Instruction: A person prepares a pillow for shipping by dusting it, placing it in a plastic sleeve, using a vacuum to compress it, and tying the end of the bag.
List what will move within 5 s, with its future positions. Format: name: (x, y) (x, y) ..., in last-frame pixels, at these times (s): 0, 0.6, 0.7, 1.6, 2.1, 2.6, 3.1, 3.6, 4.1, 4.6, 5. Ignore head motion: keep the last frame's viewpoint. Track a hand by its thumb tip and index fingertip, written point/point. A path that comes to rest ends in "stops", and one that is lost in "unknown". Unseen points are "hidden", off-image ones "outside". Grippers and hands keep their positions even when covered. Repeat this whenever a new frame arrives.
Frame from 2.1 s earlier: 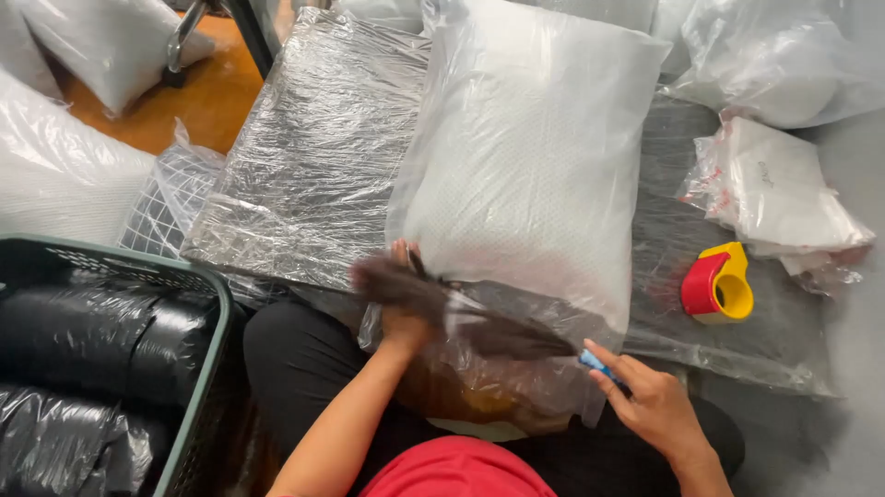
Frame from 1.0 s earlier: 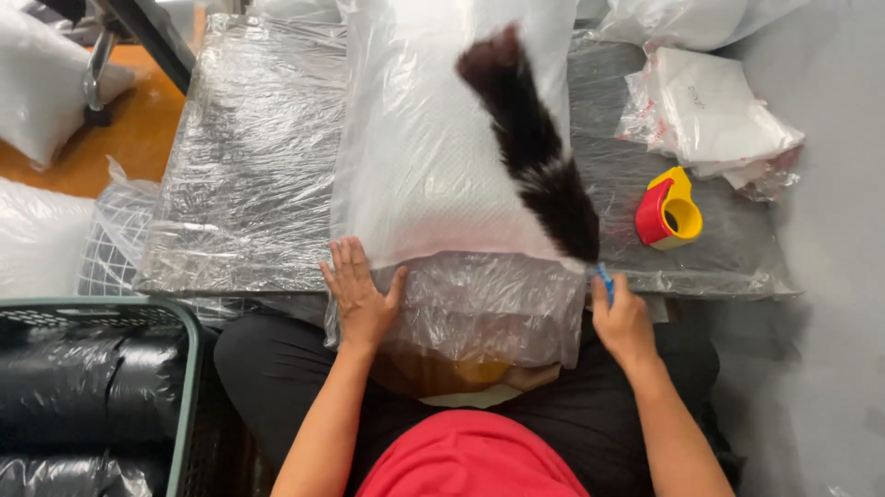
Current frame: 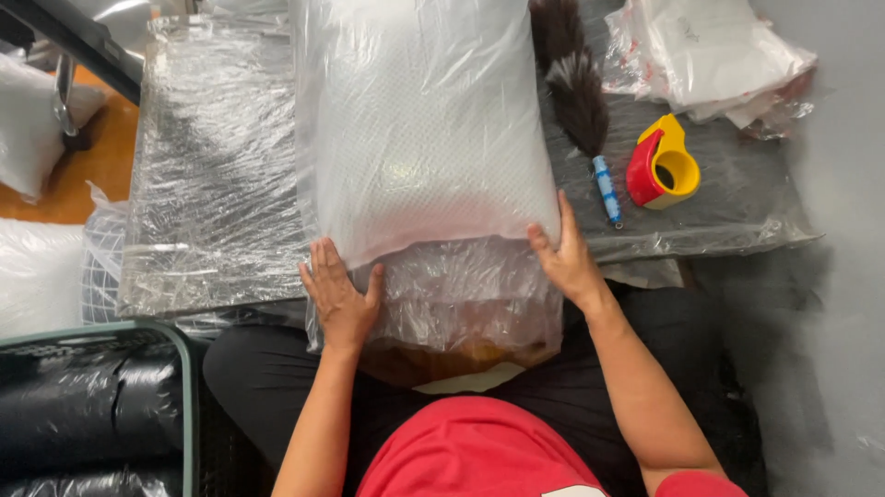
brown feather duster with blue handle: (581, 108) (581, 108) (581, 108) (581, 108) (581, 108) (581, 108) (567, 116) (550, 164) (550, 164) (550, 164) (582, 112)
white pillow in clear plastic sleeve: (426, 138) (431, 191) (431, 191) (427, 192) (426, 184) (424, 176) (430, 169) (440, 150) (424, 128) (427, 153) (438, 166)
left hand: (384, 265)/(327, 240) (386, 321)/(311, 283) (407, 338)/(336, 285) (366, 329)/(356, 305) (325, 309)/(293, 291) (287, 300)/(284, 281) (343, 290)/(315, 280) (367, 263)/(280, 238) (416, 240)/(357, 229) (386, 328)/(382, 313) (318, 362)/(335, 338)
right hand: (526, 227)/(559, 192) (553, 241)/(612, 189) (545, 254)/(605, 195) (489, 333)/(500, 287) (512, 298)/(507, 292) (591, 223)/(612, 207) (592, 185)/(613, 178) (566, 183)/(559, 186) (419, 206)/(451, 184) (470, 224)/(477, 204) (600, 202)/(615, 194)

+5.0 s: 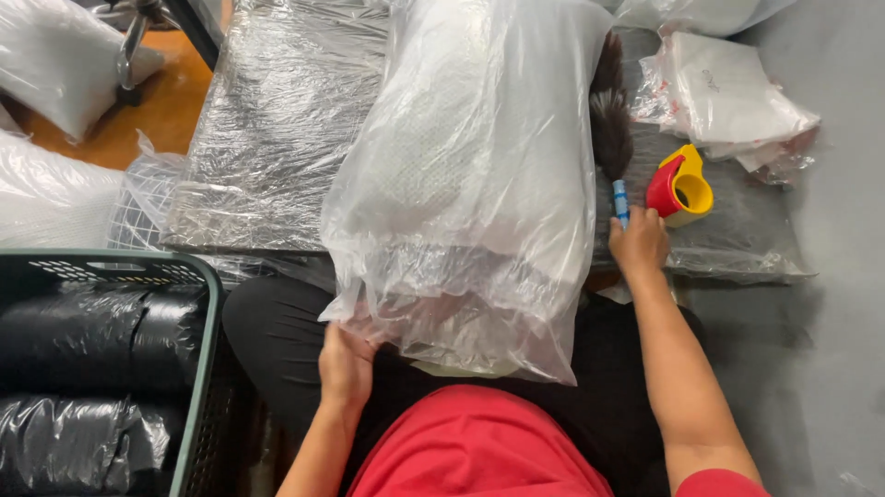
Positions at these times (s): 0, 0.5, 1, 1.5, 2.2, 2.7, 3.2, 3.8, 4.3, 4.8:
brown feather duster with blue handle: (611, 135) (612, 57) (462, 102) (456, 153) (464, 259) (446, 340) (438, 169) (446, 319) (511, 212) (606, 124)
white pillow in clear plastic sleeve: (473, 166) (465, 176) (468, 187) (466, 176) stops
left hand: (341, 316)/(359, 299) (344, 319)/(348, 293) (330, 355)/(333, 325) (254, 269)/(261, 259) (284, 197)/(256, 186) (283, 196)/(255, 185) (289, 196)/(262, 187) (288, 196)/(261, 184) (259, 188)/(250, 190) (356, 231)/(344, 232)
right hand: (616, 220)/(631, 215) (638, 136)/(647, 120) (593, 176)/(591, 141) (586, 233)/(589, 205) (584, 313)/(585, 294) (576, 341)/(582, 326) (565, 206)/(577, 189) (575, 334)/(580, 318) (620, 290)/(628, 280) (597, 225)/(618, 200)

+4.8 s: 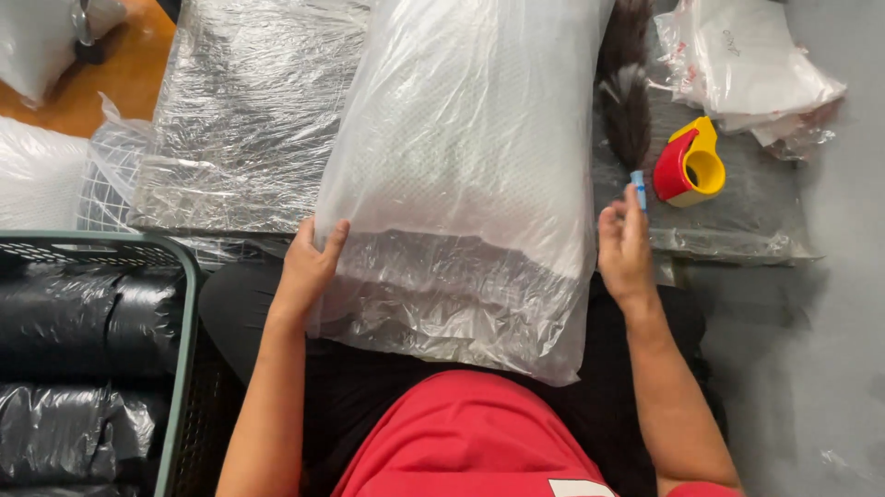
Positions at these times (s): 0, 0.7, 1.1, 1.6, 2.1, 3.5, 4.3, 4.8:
white pillow in clear plastic sleeve: (467, 159) (461, 140) (489, 109) (469, 148) (469, 144) (487, 128) (496, 137) (483, 142)
left hand: (348, 221)/(334, 219) (400, 203)/(369, 174) (591, 201)/(616, 142) (566, 332)/(582, 263) (453, 236)/(427, 180) (475, 185)/(489, 146) (395, 231)/(396, 208) (355, 230)/(357, 217)
right hand: (606, 215)/(628, 187) (545, 258)/(560, 222) (556, 246)/(550, 224) (605, 256)/(563, 249) (559, 211)/(575, 189) (575, 231)/(581, 218) (590, 234)/(625, 215) (604, 243)/(614, 224)

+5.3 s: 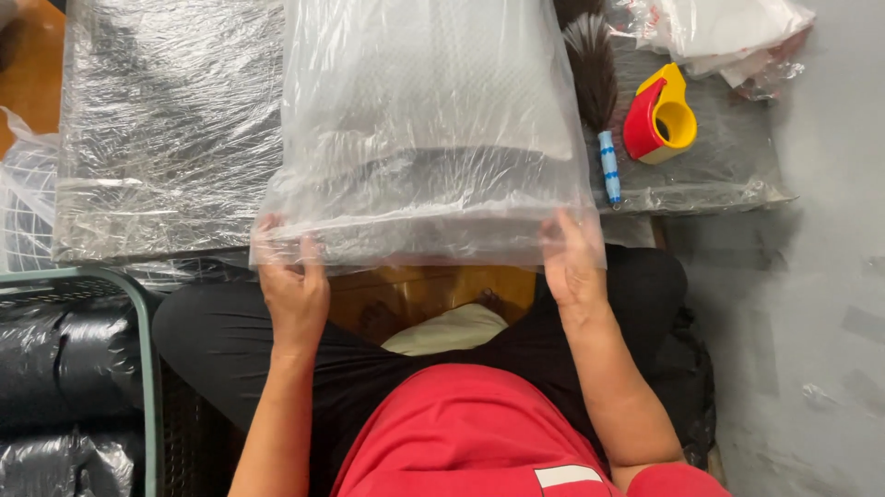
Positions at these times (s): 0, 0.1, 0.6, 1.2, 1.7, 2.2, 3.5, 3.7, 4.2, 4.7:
white pillow in clear plastic sleeve: (429, 104) (430, 107) (436, 114) (424, 104) (429, 88) (461, 38) (431, 125) (451, 121) (473, 131) (484, 130)
left hand: (315, 240)/(276, 215) (318, 232)/(293, 213) (308, 226)/(289, 211) (311, 229)/(280, 205) (277, 220)/(220, 187) (385, 172)/(364, 149) (504, 293)/(501, 259) (548, 282)/(539, 236) (590, 298)/(602, 241) (619, 259)/(608, 212)
right hand: (562, 204)/(572, 198) (563, 206)/(568, 205) (595, 201)/(585, 198) (535, 237)/(539, 218) (598, 147)/(602, 142) (538, 112)/(555, 88) (621, 284)/(597, 241) (562, 269)/(575, 251) (543, 255)/(574, 224) (505, 277)/(516, 253)

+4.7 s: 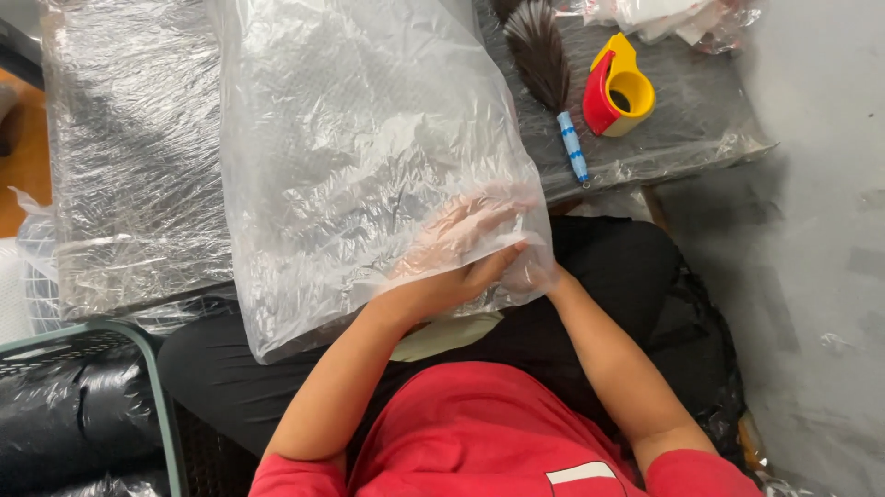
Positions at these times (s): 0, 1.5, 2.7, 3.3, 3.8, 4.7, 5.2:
white pillow in clear plastic sleeve: (376, 145) (355, 156) stops
grey vacuum hose: hidden (525, 258) (526, 265) (509, 274) stops
left hand: (528, 245)/(519, 201) (483, 249)/(484, 251) (495, 244)/(481, 249) (474, 241)/(460, 246) (460, 257)/(465, 238) (474, 242)/(459, 261) (451, 244)/(455, 256)
right hand: (485, 277)/(496, 252) (520, 274)/(530, 240) (527, 259)/(509, 233) (503, 248)/(494, 228) (497, 250)/(496, 224) (502, 249)/(496, 224) (492, 249)/(497, 217)

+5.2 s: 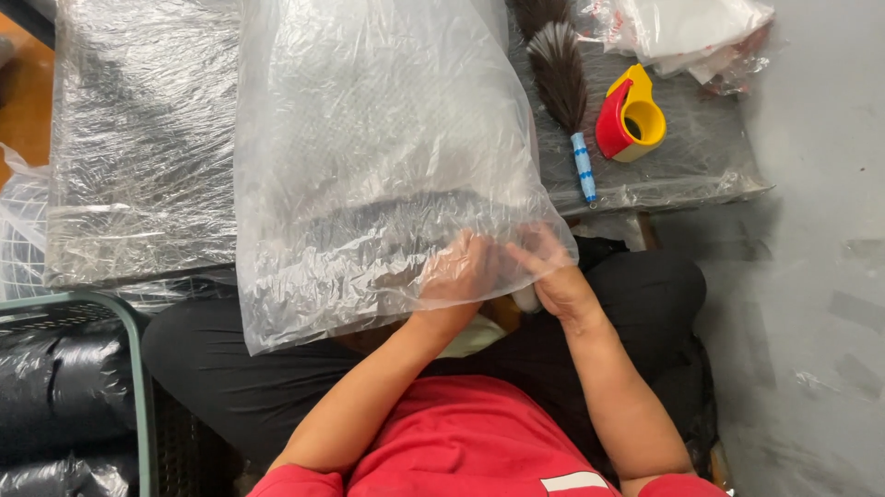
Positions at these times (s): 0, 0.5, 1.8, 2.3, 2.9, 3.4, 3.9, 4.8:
grey vacuum hose: (519, 282) (519, 282) (517, 286) (516, 290) (513, 284) (503, 299) (506, 302) (500, 297)
left hand: (473, 243)/(476, 255) (476, 248)/(484, 242) (502, 252)/(484, 254) (519, 257)/(494, 239) (494, 251)/(507, 250) (472, 237)/(518, 274) (491, 241)/(509, 249) (502, 246)/(488, 241)
right hand: (507, 252)/(514, 222) (505, 250)/(513, 223) (502, 251)/(510, 229) (509, 236)/(520, 226) (499, 221)/(509, 211) (496, 235)/(498, 219) (496, 239)/(507, 217) (515, 227)/(509, 223)

